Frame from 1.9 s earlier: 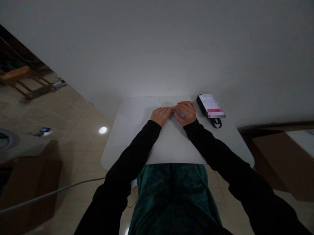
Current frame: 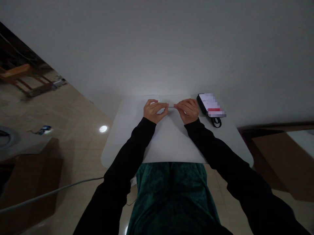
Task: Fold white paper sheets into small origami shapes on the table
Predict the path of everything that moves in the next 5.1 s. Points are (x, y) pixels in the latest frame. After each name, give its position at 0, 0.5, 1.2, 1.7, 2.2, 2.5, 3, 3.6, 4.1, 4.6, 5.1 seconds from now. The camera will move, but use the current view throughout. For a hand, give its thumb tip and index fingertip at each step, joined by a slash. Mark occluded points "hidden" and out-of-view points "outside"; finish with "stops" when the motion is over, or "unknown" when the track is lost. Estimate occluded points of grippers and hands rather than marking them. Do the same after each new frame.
folded white paper sheet: (171, 108) (169, 107) (172, 95) (168, 102) (169, 101) (171, 101) (176, 109) (178, 113) (179, 114) stops
left hand: (166, 106)/(167, 107) (159, 104)/(160, 105) (163, 99)/(164, 101) (162, 103)/(159, 108) (165, 109)/(159, 91) (162, 100)/(166, 101) (172, 108)/(168, 104) (175, 107)/(172, 106) stops
right hand: (176, 105)/(174, 107) (178, 103)/(176, 106) (187, 98)/(189, 99) (178, 108)/(177, 102) (180, 104)/(181, 103) (182, 99)/(184, 101) (181, 100)/(184, 100) (179, 101)/(182, 100) (179, 101)/(181, 101) (178, 102)/(179, 103) (179, 102)/(180, 103)

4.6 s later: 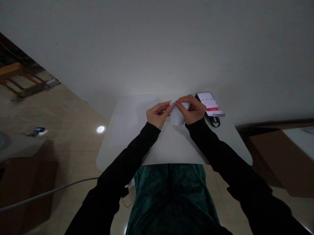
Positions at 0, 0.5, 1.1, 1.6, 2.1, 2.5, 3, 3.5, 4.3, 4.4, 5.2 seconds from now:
folded white paper sheet: (178, 114) (179, 116) (179, 116) (179, 115) (179, 116) (180, 116) (179, 115) (179, 115) (174, 112) (174, 111) (170, 111)
left hand: (174, 107)/(171, 104) (172, 107)/(172, 105) (173, 107)/(172, 105) (173, 108)/(173, 104) (174, 108)/(173, 105) (174, 107)/(173, 104) (174, 107)/(173, 104) (175, 108)/(172, 101) (166, 101)/(164, 99) stops
right hand: (176, 103)/(177, 103) (177, 103)/(177, 104) (177, 103)/(178, 104) (177, 103)/(179, 103) (177, 103)/(179, 103) (178, 103)/(179, 103) (177, 103)/(179, 103) (177, 103)/(179, 103) (177, 100)/(179, 96) (178, 98)/(179, 98) (176, 100)/(176, 102)

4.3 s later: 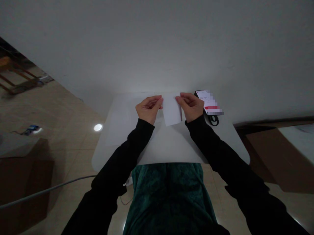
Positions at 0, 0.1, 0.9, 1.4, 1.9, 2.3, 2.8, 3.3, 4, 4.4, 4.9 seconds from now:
folded white paper sheet: (172, 110) (172, 110) (168, 110) (166, 108) (161, 107) (159, 105) (165, 103) (168, 114) (171, 118) (171, 116) (171, 115)
left hand: (164, 99)/(162, 98) (164, 99)/(161, 98) (163, 100)/(161, 99) (159, 98)/(157, 98) (154, 98)/(152, 97) (151, 96)/(148, 95) (156, 98)/(153, 98) (166, 107)/(165, 107) (164, 114)/(165, 113) (163, 120)/(167, 111) (164, 114)/(166, 110)
right hand: (175, 98)/(177, 95) (177, 96)/(178, 96) (174, 99)/(174, 101) (168, 104)/(171, 110) (164, 106)/(165, 112) (164, 106)/(164, 111) (174, 100)/(174, 104) (170, 106)/(172, 110) (173, 105)/(174, 107) stops

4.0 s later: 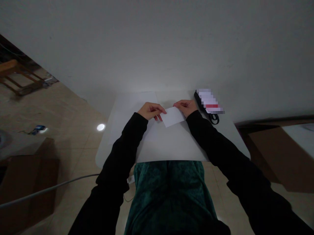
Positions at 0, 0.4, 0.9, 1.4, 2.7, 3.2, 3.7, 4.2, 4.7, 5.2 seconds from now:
folded white paper sheet: (172, 116) (172, 114) (172, 114) (169, 105) (168, 132) stops
left hand: (165, 113)/(166, 112) (163, 119)/(168, 110) (165, 112)/(167, 108) (161, 103)/(160, 105) (167, 151)/(170, 144) (172, 143)/(171, 141) (171, 142)/(173, 139) (172, 142)/(174, 136) stops
right hand: (174, 104)/(175, 106) (175, 103)/(175, 105) (175, 102)/(175, 105) (174, 117)/(169, 111) (178, 133)/(179, 134) (177, 133)/(179, 135) stops

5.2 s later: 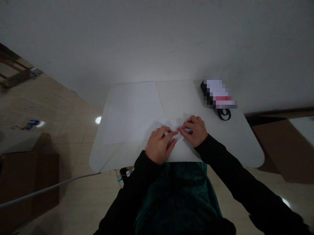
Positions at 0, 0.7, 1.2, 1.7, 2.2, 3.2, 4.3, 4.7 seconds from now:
folded white paper sheet: (173, 129) (174, 128) (174, 129) (175, 131) (175, 131) (176, 132) (179, 133) (178, 134)
left hand: (176, 141)/(177, 133) (173, 144)/(178, 133) (175, 140)/(179, 135) (177, 141)/(177, 139) (177, 148)/(177, 139) (178, 144)/(177, 139) stops
right hand: (179, 128)/(182, 131) (178, 129)/(182, 131) (178, 129)/(182, 131) (178, 128)/(183, 130) (179, 128)/(183, 127) (184, 145)/(179, 140) (190, 144)/(185, 137) (191, 142)/(188, 135)

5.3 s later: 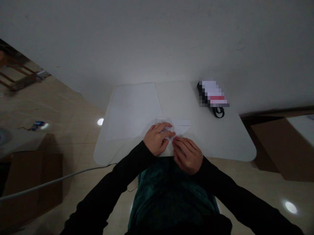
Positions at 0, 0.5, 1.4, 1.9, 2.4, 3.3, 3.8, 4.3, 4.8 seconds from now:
folded white paper sheet: (175, 129) (172, 128) (171, 130) (171, 130) (170, 130) (169, 130) stops
left hand: (165, 140)/(174, 135) (149, 138)/(167, 136) (167, 128)/(164, 130) (169, 128)/(165, 128) (168, 127)/(164, 126) (167, 126)/(163, 126) (167, 125)/(163, 123) (165, 152)/(170, 142) (164, 152)/(171, 141)
right hand: (175, 152)/(170, 146) (184, 138)/(179, 134) (181, 139)/(173, 137) (180, 138)/(172, 138) (180, 139)/(171, 136) (179, 137)/(170, 135) (177, 136)/(167, 132) (177, 137)/(167, 132) (177, 139)/(167, 132)

